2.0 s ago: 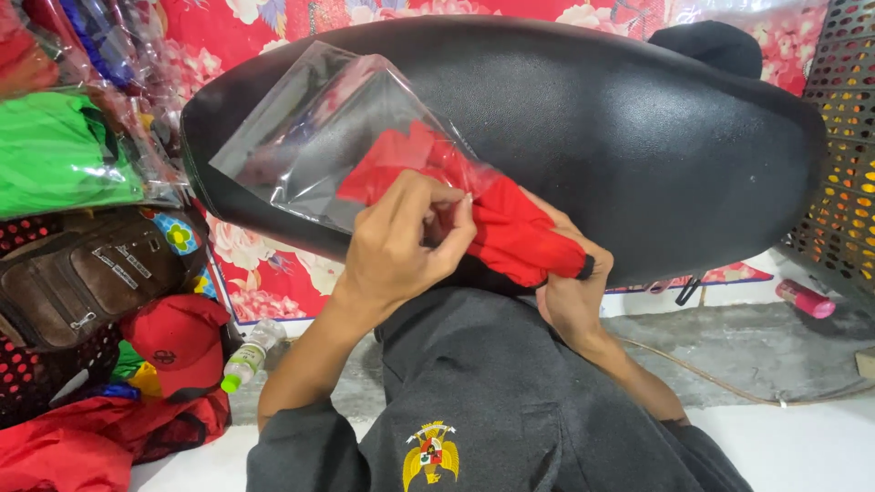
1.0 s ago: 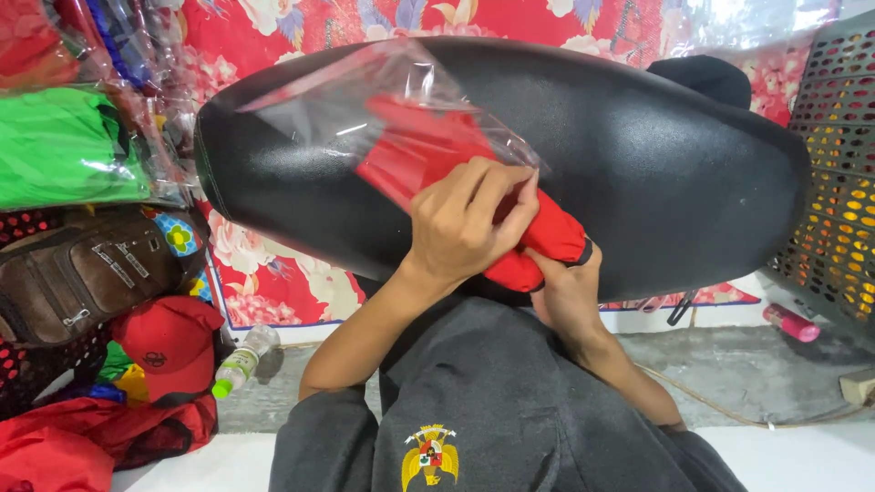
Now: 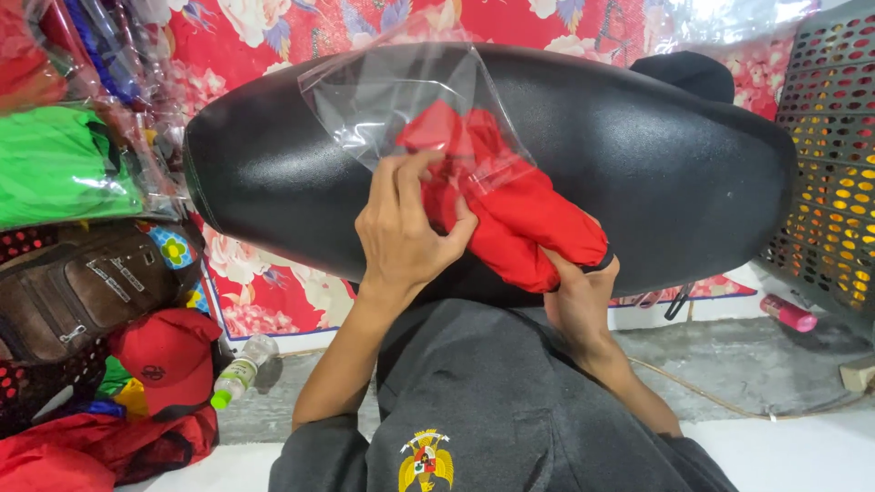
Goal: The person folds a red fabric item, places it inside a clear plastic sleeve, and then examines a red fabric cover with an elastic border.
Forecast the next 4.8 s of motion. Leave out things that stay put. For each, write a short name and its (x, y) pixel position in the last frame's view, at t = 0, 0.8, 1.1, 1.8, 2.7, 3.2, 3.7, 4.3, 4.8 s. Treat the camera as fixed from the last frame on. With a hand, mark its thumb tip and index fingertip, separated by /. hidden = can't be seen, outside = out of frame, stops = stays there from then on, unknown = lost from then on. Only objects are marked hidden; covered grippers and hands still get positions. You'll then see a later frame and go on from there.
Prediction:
red fabric cover with black elastic border: (503, 195) (509, 185) (493, 184) (501, 140) (471, 144) (450, 144) (446, 134) (468, 117) (455, 136)
clear plastic sleeve: (413, 107) (408, 95) (417, 100) (470, 93) (449, 127) (443, 130) (441, 128) (464, 118) (451, 137)
left hand: (454, 189)/(440, 158) (442, 123)/(432, 118) (458, 159)/(459, 161) (473, 183)/(478, 179) (498, 230)/(488, 236) (485, 253)/(452, 249) (508, 236)/(498, 225) (534, 244)/(534, 243) (566, 250)/(562, 263)
right hand: (537, 236)/(557, 207) (535, 234)/(565, 199) (511, 230)/(539, 197) (526, 193)/(545, 169) (517, 201)/(530, 185) (498, 183)/(504, 167) (527, 185)/(535, 151) (524, 219)/(521, 196) (513, 220)/(498, 174)

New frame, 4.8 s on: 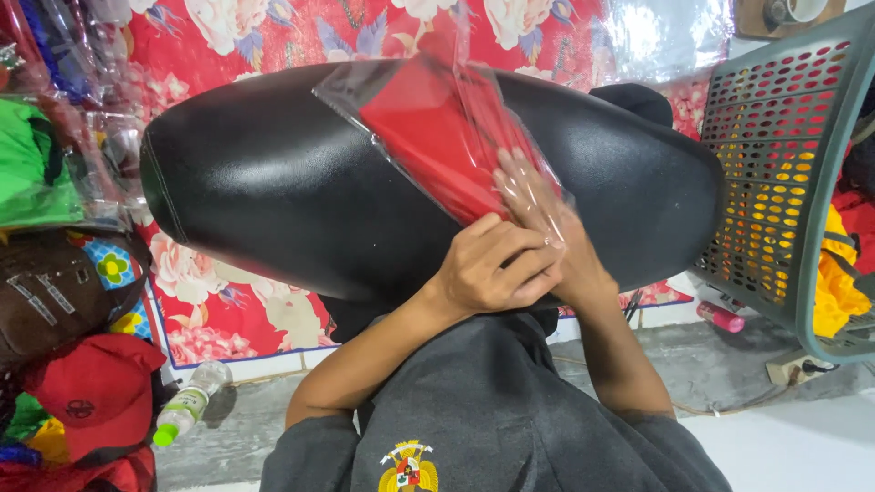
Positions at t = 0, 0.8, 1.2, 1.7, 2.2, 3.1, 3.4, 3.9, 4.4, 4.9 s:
red fabric cover with black elastic border: (451, 137) (452, 143) (459, 139) (459, 138) (459, 138) (455, 127) (472, 132) (477, 135) (464, 150) (478, 146)
clear plastic sleeve: (448, 137) (452, 144) (458, 140) (459, 139) (460, 138) (454, 131) (474, 135) (479, 142) (464, 154) (479, 152)
left hand: (558, 241)/(553, 254) (569, 231)/(560, 238) (574, 227)/(565, 239) (580, 222)/(556, 252) (592, 229)/(560, 261) (587, 231)/(556, 245) (588, 246)/(569, 254) (441, 224)/(435, 179) (422, 172)/(453, 163) (443, 183)/(458, 171)
right hand: (504, 217)/(490, 173) (493, 196)/(463, 163) (474, 202)/(466, 150) (449, 197)/(443, 126) (434, 153)/(459, 119) (429, 176)/(425, 113) (460, 213)/(453, 143) (461, 182)/(450, 126) (471, 222)/(498, 144) (475, 231)/(496, 163)

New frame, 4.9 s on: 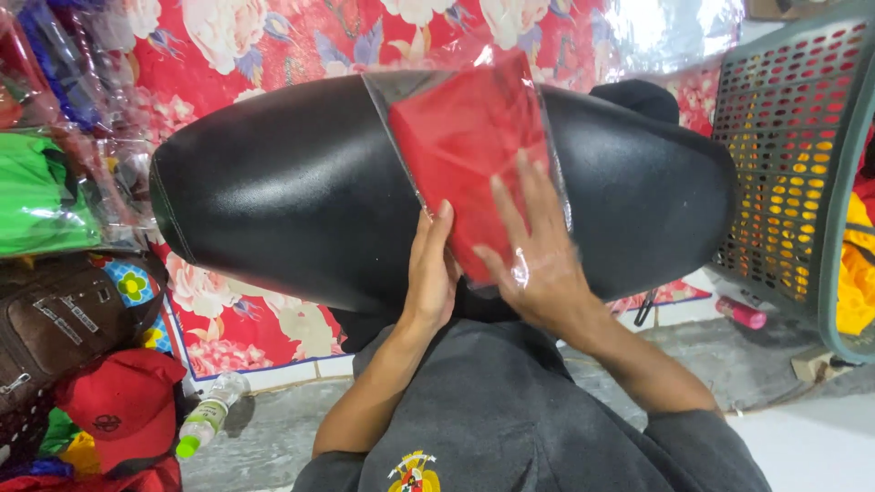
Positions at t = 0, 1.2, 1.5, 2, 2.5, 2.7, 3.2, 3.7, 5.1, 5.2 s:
red fabric cover with black elastic border: (474, 161) (466, 138) (466, 135) (503, 126) (498, 140) (499, 140) (453, 167) (461, 168) (438, 155) (438, 154)
clear plastic sleeve: (476, 167) (470, 157) (471, 157) (506, 146) (504, 157) (503, 157) (458, 180) (466, 182) (449, 170) (449, 170)
left hand: (442, 200)/(457, 184) (443, 199)/(441, 176) (444, 196)/(443, 172) (497, 223)/(456, 152) (483, 232)/(456, 203) (480, 246)/(456, 210) (456, 297)/(442, 271) (442, 91)/(420, 73) (452, 51)/(401, 88) (453, 50)/(398, 83)
right hand: (476, 245)/(493, 178) (485, 243)/(473, 174) (508, 219)/(467, 177) (488, 248)/(468, 239) (540, 236)/(527, 176) (544, 237)/(523, 179) (483, 277)/(476, 227) (484, 241)/(485, 205) (420, 169)/(455, 111) (430, 161)/(445, 106)

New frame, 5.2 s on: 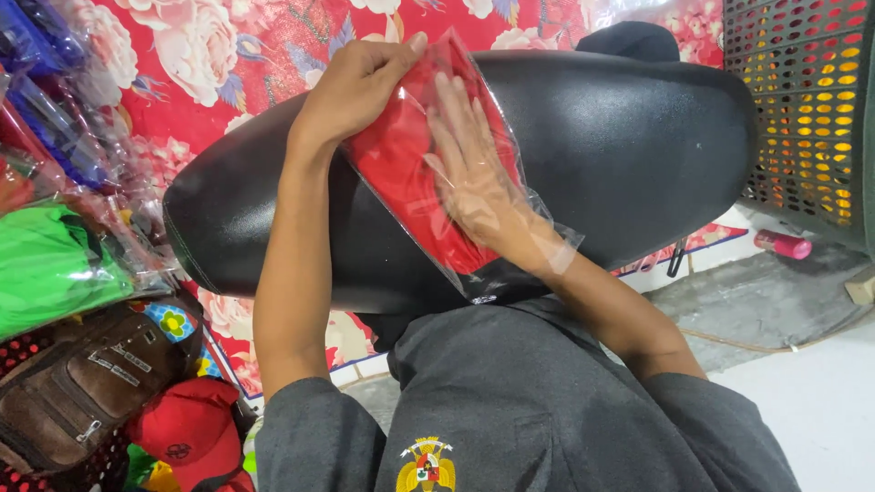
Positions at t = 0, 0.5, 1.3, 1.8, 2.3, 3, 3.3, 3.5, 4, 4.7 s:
red fabric cover with black elastic border: (431, 153) (429, 157) (422, 163) (421, 163) (417, 139) (437, 154) (437, 153) (439, 151) (434, 153) (432, 151)
clear plastic sleeve: (444, 167) (443, 169) (437, 171) (435, 170) (431, 152) (457, 158) stops
left hand: (426, 43)/(377, 89) (422, 51)/(431, 72) (417, 54)/(391, 103) (421, 90)/(394, 116) (386, 71)/(369, 83) (385, 154)/(342, 145) (384, 139)/(350, 126) (331, 145)/(323, 149) (339, 184)/(319, 174) (458, 249)/(472, 223)
right hand: (424, 161)/(429, 103) (411, 154)/(414, 92) (407, 158)/(419, 89) (408, 170)/(420, 97) (492, 237)/(465, 211) (534, 208)/(530, 171) (514, 198)/(519, 150) (541, 204)/(565, 154) (534, 203)/(550, 168) (573, 161)/(583, 113)

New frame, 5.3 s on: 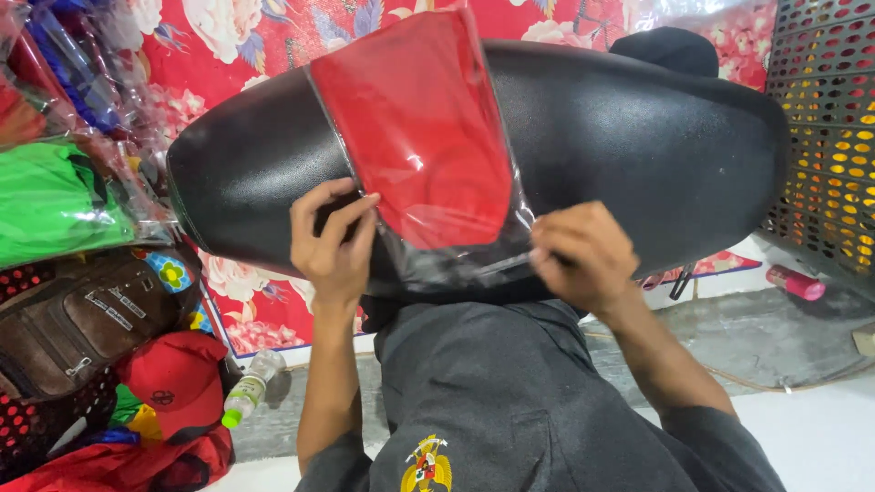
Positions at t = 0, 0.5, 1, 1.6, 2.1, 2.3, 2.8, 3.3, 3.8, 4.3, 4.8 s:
red fabric cover with black elastic border: (414, 130) (419, 135) (415, 139) (416, 143) (411, 137) (407, 134) (406, 135) (407, 139) (410, 137) (423, 145) (433, 152)
clear plastic sleeve: (421, 148) (423, 154) (420, 157) (420, 160) (415, 153) (412, 150) (411, 151) (412, 155) (416, 153) (429, 161) (440, 170)
left hand: (371, 199)/(376, 201) (428, 279)/(431, 274) (410, 282)/(412, 294) (421, 300)/(399, 314) (443, 221)/(423, 163) (448, 227)/(425, 163) (448, 221)/(419, 160) (449, 222)/(420, 160) (406, 238)/(372, 208) (435, 243)/(406, 249) (436, 242)/(410, 218)
right hand: (533, 233)/(535, 235) (513, 251)/(511, 263) (507, 252)/(526, 269) (498, 290)/(533, 283) (439, 221)/(419, 162) (437, 217)/(415, 157) (393, 186)/(357, 128) (389, 154)/(356, 88) (510, 82)/(517, 47) (467, 217)/(500, 148) (509, 192)/(536, 152)

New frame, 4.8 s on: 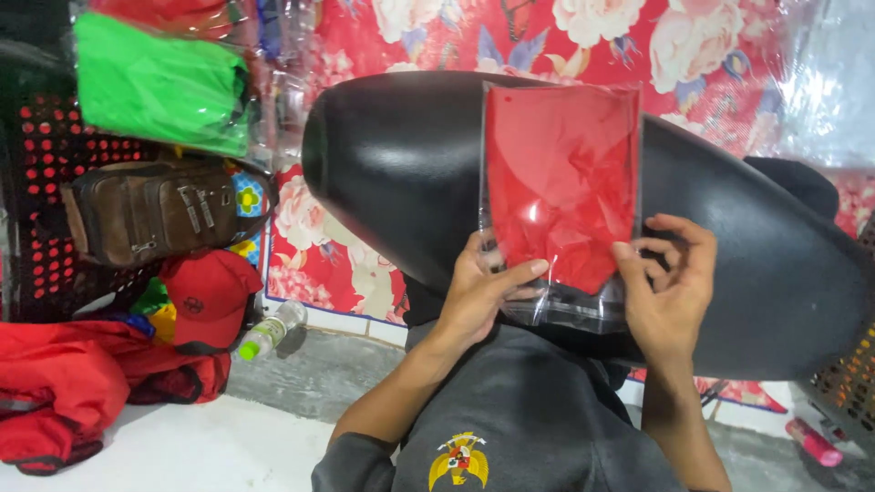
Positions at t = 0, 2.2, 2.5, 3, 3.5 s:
left hand: (541, 263)/(513, 233) outside outside outside outside
right hand: (622, 245)/(664, 221) (657, 141)/(686, 131) (645, 136)/(679, 128) (639, 147)/(673, 139) (623, 141)/(642, 131)

